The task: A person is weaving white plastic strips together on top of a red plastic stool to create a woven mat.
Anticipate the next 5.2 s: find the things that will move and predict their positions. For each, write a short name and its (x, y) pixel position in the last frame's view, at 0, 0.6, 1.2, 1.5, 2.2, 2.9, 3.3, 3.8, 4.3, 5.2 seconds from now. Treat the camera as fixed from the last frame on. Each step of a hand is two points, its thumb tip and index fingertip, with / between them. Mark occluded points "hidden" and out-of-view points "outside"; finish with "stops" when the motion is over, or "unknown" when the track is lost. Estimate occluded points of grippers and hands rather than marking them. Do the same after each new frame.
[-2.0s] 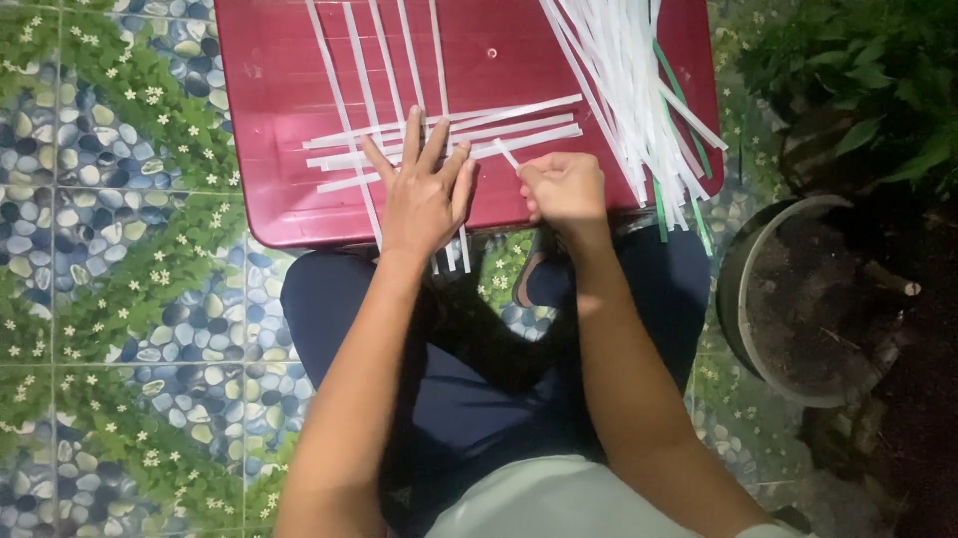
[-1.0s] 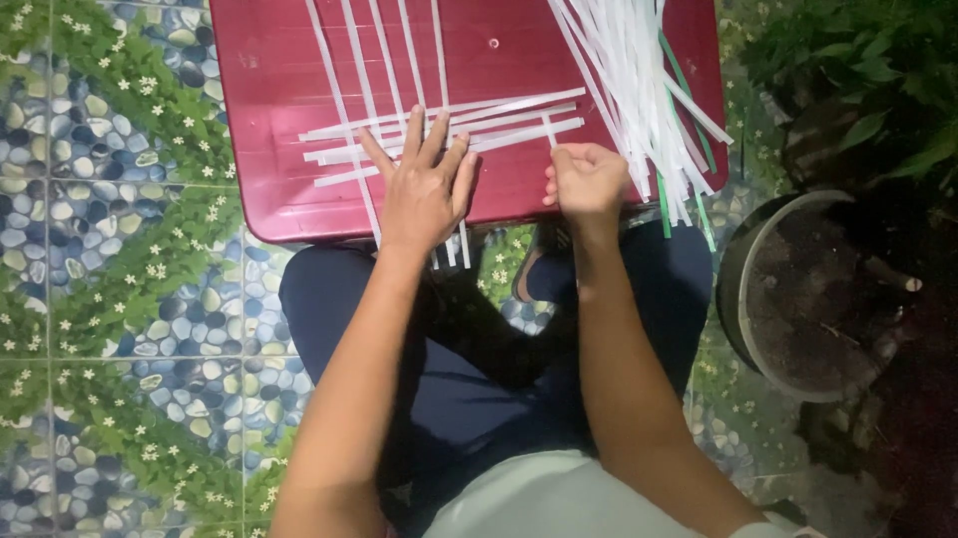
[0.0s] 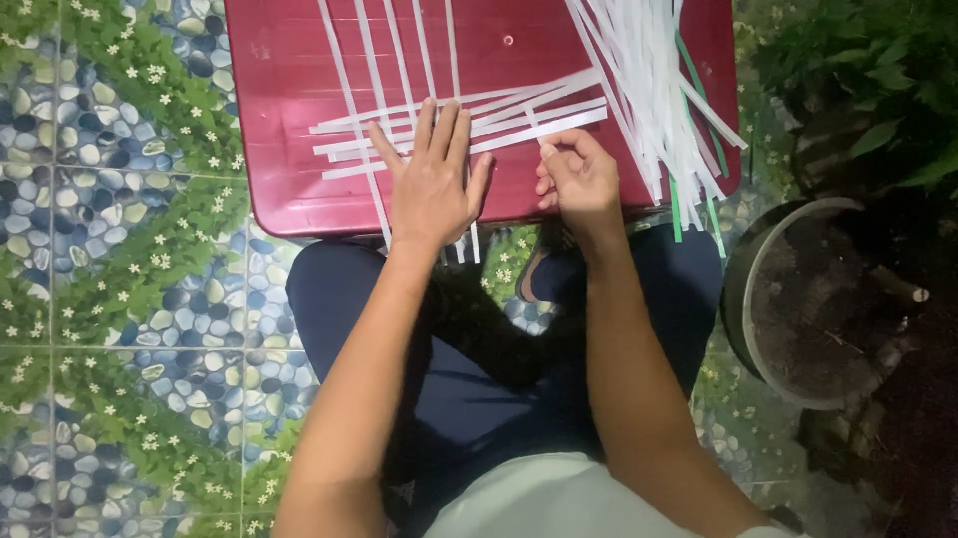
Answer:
white plastic strip: (539, 139) (499, 145) (505, 164) (501, 158) (505, 233) stops
left hand: (492, 154)/(467, 110) (488, 155)/(469, 113) (487, 154)/(467, 114) (486, 155)/(467, 114) (494, 155)/(489, 112) stops
right hand: (543, 148)/(538, 149) (502, 153)/(501, 158) (510, 171)/(507, 177) (504, 162)/(501, 164) (553, 95)/(566, 67) (550, 88)/(547, 85) (535, 93)/(531, 89) (541, 89)/(527, 83) (533, 68)/(524, 68) (528, 112)/(526, 98)

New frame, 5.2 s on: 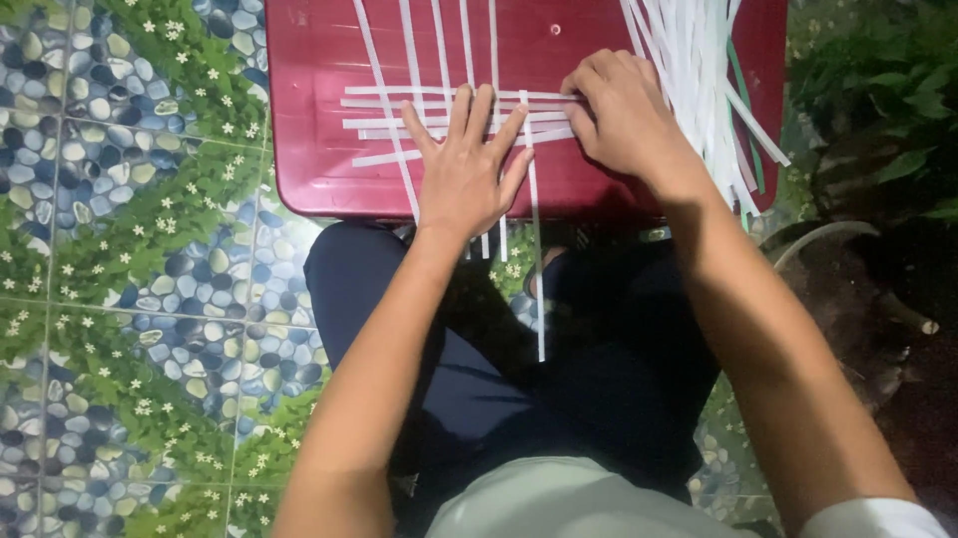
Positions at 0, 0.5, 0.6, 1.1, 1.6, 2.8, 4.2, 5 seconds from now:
white plastic strip: (536, 227) (534, 227) (534, 227) (522, 206) (523, 196) (505, 194) (523, 143) (529, 140)
left hand: (532, 149)/(525, 103) (525, 148)/(524, 103) (526, 151)/(525, 102) (513, 144)/(515, 107) (510, 144)/(513, 105) (504, 149)/(512, 109) stops
right hand: (569, 106)/(568, 91) (551, 157)/(549, 136) (533, 195)/(542, 167) (510, 215)/(515, 169) (527, 209)/(532, 162) (504, 241)/(536, 206) (521, 224)/(513, 223) (563, 204)/(566, 188)

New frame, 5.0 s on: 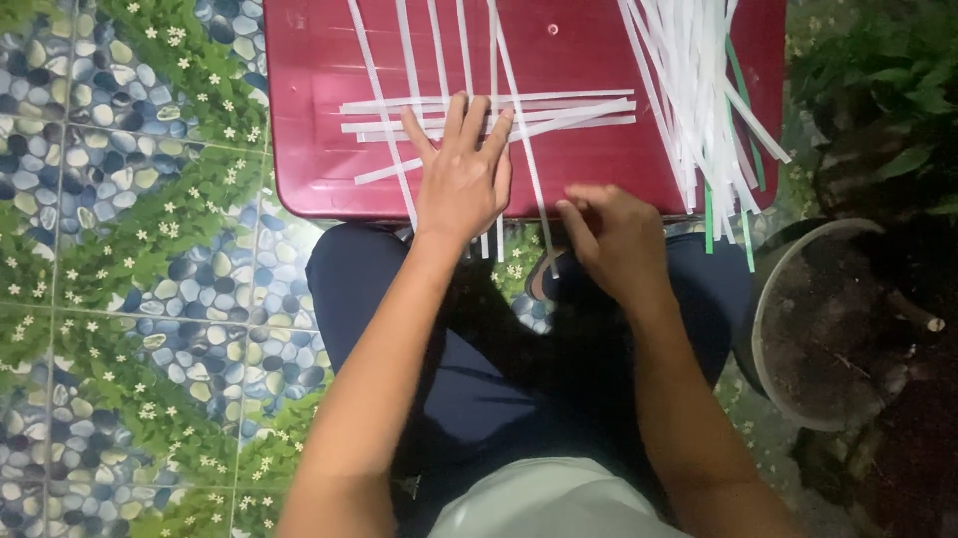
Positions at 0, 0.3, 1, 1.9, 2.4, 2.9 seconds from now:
right hand: (561, 205)/(564, 189) (540, 178)/(537, 115) (516, 175)/(502, 87) (515, 144)/(529, 141) (517, 141)/(529, 141) (520, 141)/(527, 124)

